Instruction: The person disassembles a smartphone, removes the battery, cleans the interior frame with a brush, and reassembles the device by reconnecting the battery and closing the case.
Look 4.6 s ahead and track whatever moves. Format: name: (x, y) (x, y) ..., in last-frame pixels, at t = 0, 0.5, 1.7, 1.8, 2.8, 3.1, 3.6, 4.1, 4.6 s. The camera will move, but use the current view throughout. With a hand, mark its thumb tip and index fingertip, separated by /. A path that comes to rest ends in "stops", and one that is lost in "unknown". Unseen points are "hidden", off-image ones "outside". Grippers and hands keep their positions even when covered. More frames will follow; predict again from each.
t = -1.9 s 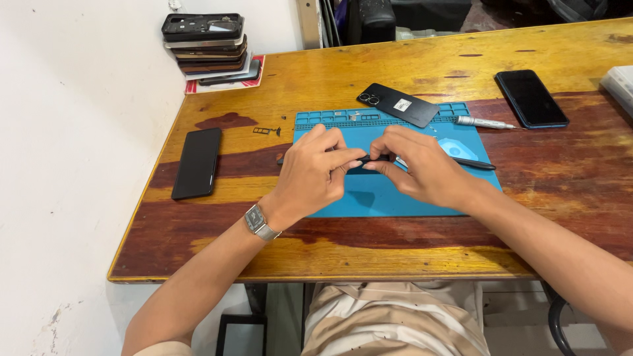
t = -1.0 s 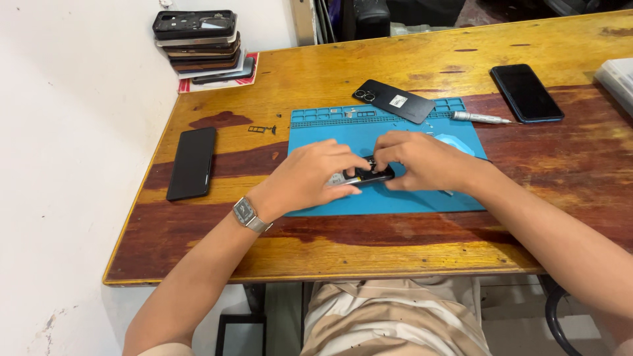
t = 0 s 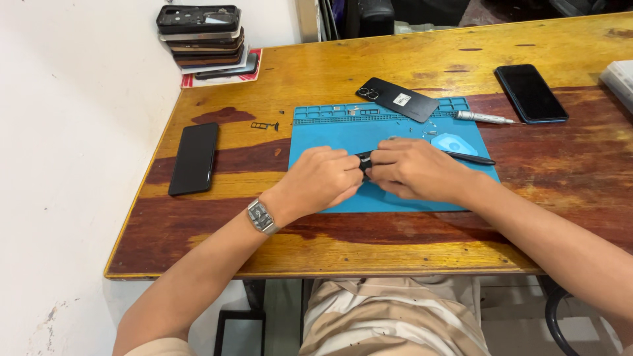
opened smartphone with exposed battery: (356, 167) (350, 173) (348, 172) (351, 174) (344, 164) (346, 179) (347, 185) (349, 183) (355, 180)
silver precision screwdriver: (483, 118) (483, 118) (483, 118) (483, 118) hidden hidden (469, 118) (438, 105) (425, 126)
left hand: (356, 188)/(351, 184) (356, 200)/(351, 192) (326, 179)/(329, 162) (324, 180)/(338, 167) (330, 163)/(336, 142) (329, 180)/(344, 161) (344, 184)/(335, 159) (353, 206)/(343, 165) (368, 191)/(355, 159)
right hand: (380, 186)/(378, 177) (382, 196)/(371, 187) (415, 130)/(419, 126) (415, 130)/(421, 127) (419, 108)/(428, 122) (437, 102)/(445, 116) (468, 125)/(466, 115) (427, 118)/(431, 108) (413, 135)/(418, 130)

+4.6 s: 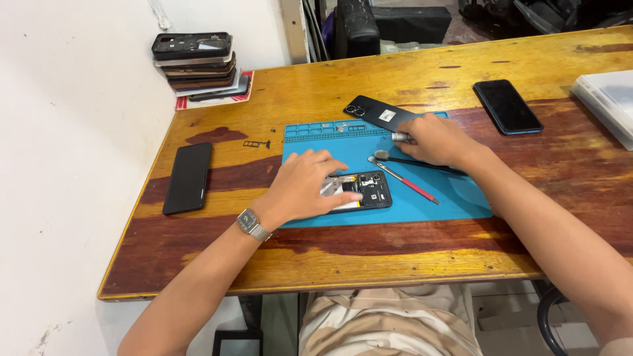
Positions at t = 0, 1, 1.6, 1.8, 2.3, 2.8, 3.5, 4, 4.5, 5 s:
silver precision screwdriver: (408, 139) (378, 153) (383, 151) (381, 153) (379, 152) (394, 137) (394, 145) (393, 147) (391, 148) (386, 146)
left hand: (357, 203)/(343, 172) (351, 168)/(349, 162) (350, 170)/(350, 164) (350, 170)/(349, 164) (349, 165)/(349, 160) (347, 177)/(348, 178) (351, 184)/(349, 184) (350, 183)/(348, 183) (350, 185)/(347, 184) (354, 185)/(353, 184)
right hand: (400, 147)/(404, 142) (356, 159)/(359, 167) (360, 158)/(358, 166) (359, 163)/(359, 168) (360, 160)/(355, 167) (392, 120)/(380, 137) (393, 136)/(379, 142) (391, 140)/(376, 143) (386, 143)/(376, 147) (365, 163)/(391, 108)

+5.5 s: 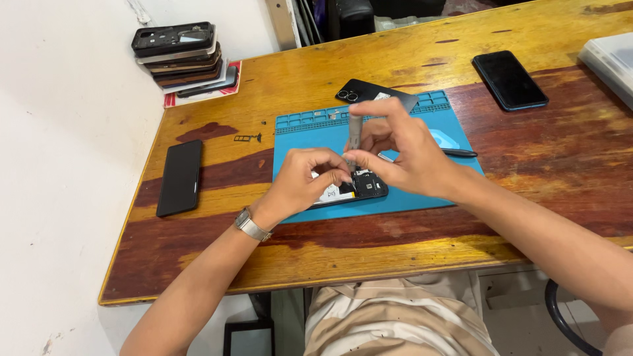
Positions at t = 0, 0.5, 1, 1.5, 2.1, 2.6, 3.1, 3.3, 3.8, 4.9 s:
silver precision screwdriver: (354, 141) (356, 143) (353, 143) (355, 139) (357, 138) (362, 129) (366, 128) stops
left hand: (348, 173)/(348, 172) (342, 209)/(346, 193) (345, 206)/(344, 199) (345, 190)/(346, 186) (342, 198)/(342, 195) (346, 177)/(345, 177) (344, 177)/(347, 180) (344, 172)/(346, 178) (330, 178)/(330, 175) (343, 160)/(340, 172)
right hand: (352, 158)/(354, 109) (353, 158)/(353, 113) (349, 161)/(349, 115) (351, 154)/(354, 106) (353, 153)/(355, 104) (358, 144)/(368, 92) (359, 146)/(377, 94) (360, 144)/(379, 94) (359, 138)/(373, 92) (358, 135)/(377, 88)

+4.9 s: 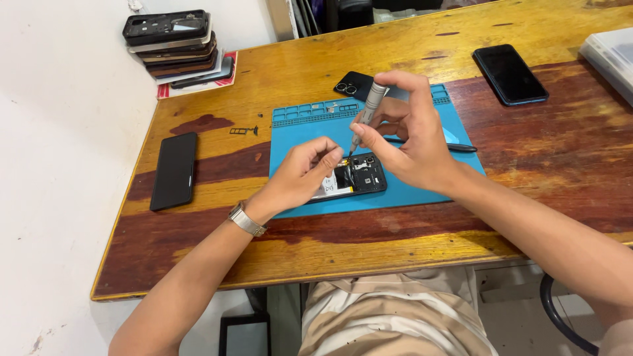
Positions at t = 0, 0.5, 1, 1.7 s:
left hand: (341, 155)/(339, 167) (344, 158)/(344, 167) (342, 157)/(345, 155) (325, 139)/(327, 141)
right hand: (358, 129)/(378, 81) (357, 131)/(379, 83) (361, 124)/(388, 74) (363, 122)/(389, 73)

